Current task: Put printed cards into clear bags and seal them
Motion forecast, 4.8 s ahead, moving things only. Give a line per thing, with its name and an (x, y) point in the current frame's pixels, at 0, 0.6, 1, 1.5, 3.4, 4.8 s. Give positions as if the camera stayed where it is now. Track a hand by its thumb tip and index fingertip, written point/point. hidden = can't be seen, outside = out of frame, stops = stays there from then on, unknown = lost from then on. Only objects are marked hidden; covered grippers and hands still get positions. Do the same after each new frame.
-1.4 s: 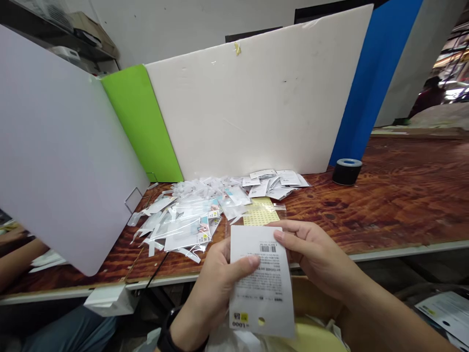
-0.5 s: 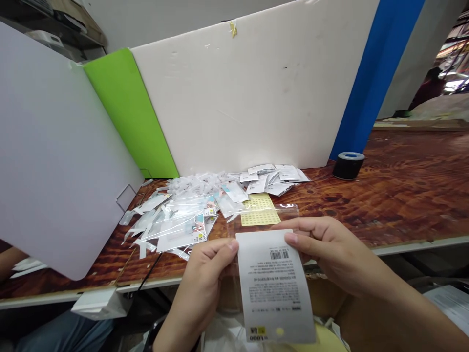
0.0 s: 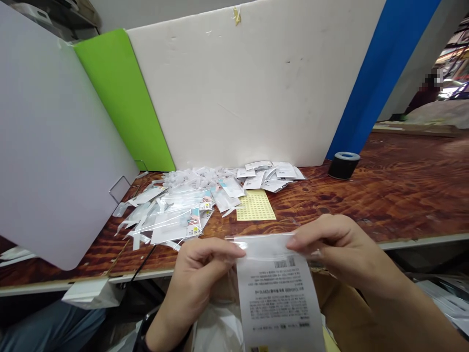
printed card in clear bag: (277, 293) (277, 304) (275, 296) (260, 276) (318, 182) (318, 182)
left hand: (236, 252)/(238, 249) (233, 270)/(243, 287) (240, 275)/(247, 286) (231, 252)/(229, 243) (264, 290)/(264, 299) (234, 224)/(249, 226)
right hand: (293, 250)/(288, 247) (308, 264)/(303, 279) (323, 264)/(302, 273) (285, 241)/(276, 236) (239, 210)/(238, 203) (269, 251)/(253, 225)

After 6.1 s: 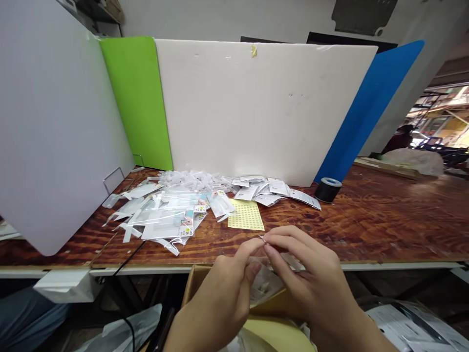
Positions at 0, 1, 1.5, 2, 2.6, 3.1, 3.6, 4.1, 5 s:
printed card in clear bag: (264, 277) (249, 282) (239, 267) (247, 271) (260, 286) (270, 292) (275, 287) (243, 268) (240, 200)
left hand: (256, 264)/(266, 240) (244, 237)/(247, 239) (231, 225)/(234, 228) (235, 228)/(240, 228) (237, 245)/(240, 248) (249, 265)/(252, 264) (245, 259)/(251, 233) (241, 240)/(232, 234) (136, 226)/(132, 230)
right hand: (272, 246)/(264, 246) (342, 207)/(344, 211) (237, 333)/outside (263, 237)/(250, 228) (285, 253)/(278, 250) (298, 260)/(295, 266) (284, 238)/(274, 235) (255, 239)/(263, 241) (252, 218)/(257, 205)

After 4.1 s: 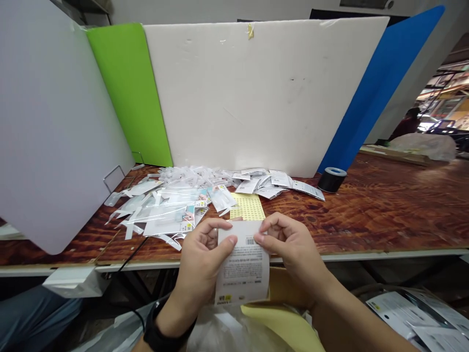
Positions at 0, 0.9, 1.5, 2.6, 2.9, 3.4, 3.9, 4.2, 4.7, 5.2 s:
printed card in clear bag: (243, 262) (238, 193) stops
printed card in clear bag: (167, 221) (163, 222) (216, 217) (250, 272) (269, 271) (274, 271) (242, 259) (239, 260) (261, 278) (274, 309)
white adhesive backing strip: hidden hidden hidden (258, 200) (270, 226) (257, 283) outside hidden hidden hidden
left hand: (240, 234)/(231, 229) (136, 223)/(133, 227) (219, 213)/(213, 227) (238, 213)/(248, 220) (266, 245)/(287, 228) (267, 253)/(287, 235) (234, 211)/(237, 221) (231, 211)/(234, 219) (239, 222)/(240, 215) (233, 249)/(241, 262)
right hand: (254, 232)/(263, 235) (252, 211)/(258, 197) (236, 243)/(229, 207) (282, 240)/(278, 222) (281, 245)/(273, 233) (287, 235)/(278, 242) (251, 316)/(245, 331) (252, 276)/(261, 300) (276, 230)/(265, 221) (289, 248)/(286, 248)

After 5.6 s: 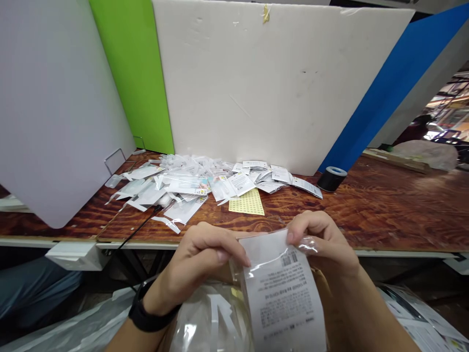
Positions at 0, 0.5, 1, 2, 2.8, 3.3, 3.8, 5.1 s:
printed card in clear bag: (282, 293) (272, 268) (247, 246) (223, 187) stops
printed card in clear bag: hidden hidden (185, 182) (183, 182) (258, 241) (247, 238) (262, 230) (242, 237)
white adhesive backing strip: hidden hidden hidden hidden (281, 174) (272, 183) (277, 204) (210, 303)
left hand: (232, 250)/(248, 266) (242, 243)/(251, 229) (243, 222)/(224, 226) (162, 190)/(171, 189) (247, 183)/(248, 173) (243, 190)/(246, 193) (262, 219)/(278, 213) (236, 196)/(234, 201)
right hand: (304, 239)/(295, 241) (290, 228)/(283, 222) (250, 221)/(266, 221) (252, 206)/(250, 192) (271, 222)/(273, 195) (261, 224)/(263, 208) (283, 223)/(278, 214) (223, 306)/(210, 301)

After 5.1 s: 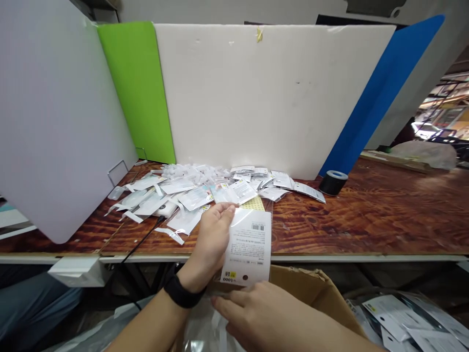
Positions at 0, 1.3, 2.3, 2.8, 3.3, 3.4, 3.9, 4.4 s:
printed card in clear bag: (248, 246) (274, 278) (272, 268) (259, 255) (261, 254) (259, 253) (249, 265) (280, 175)
left hand: (240, 205)/(239, 209) (241, 237)/(247, 248) (245, 235)/(246, 226) (248, 226)/(233, 223) (245, 223)/(246, 214) (247, 225)/(249, 216) (223, 226)/(233, 213) (177, 201)/(189, 201)
right hand: (232, 321)/(218, 316) (298, 246)/(295, 252) (289, 228)/(280, 223) (263, 224)/(272, 222) (259, 219)/(264, 217) (255, 222)/(265, 218) (267, 241)/(256, 239) (250, 220)/(249, 207)

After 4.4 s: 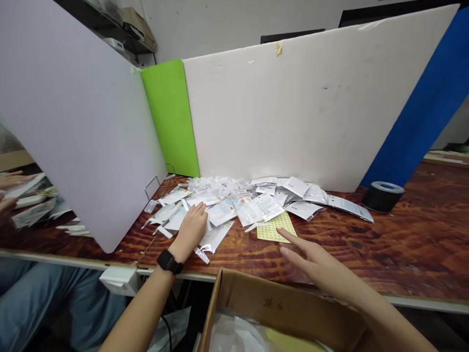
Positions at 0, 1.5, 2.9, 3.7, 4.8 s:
printed card in clear bag: (221, 212) (301, 289) (303, 311) (297, 313) (268, 270)
white adhesive backing strip: hidden (316, 240) (308, 268) (321, 284) outside
left hand: (203, 218)/(214, 217) (299, 261)/(304, 250) (299, 284)/(312, 261) (295, 281)/(306, 258) (259, 233)/(258, 233)
right hand: (281, 245)/(278, 227) (317, 270)/(307, 255) (311, 264)/(308, 277) (304, 259)/(305, 270) unknown

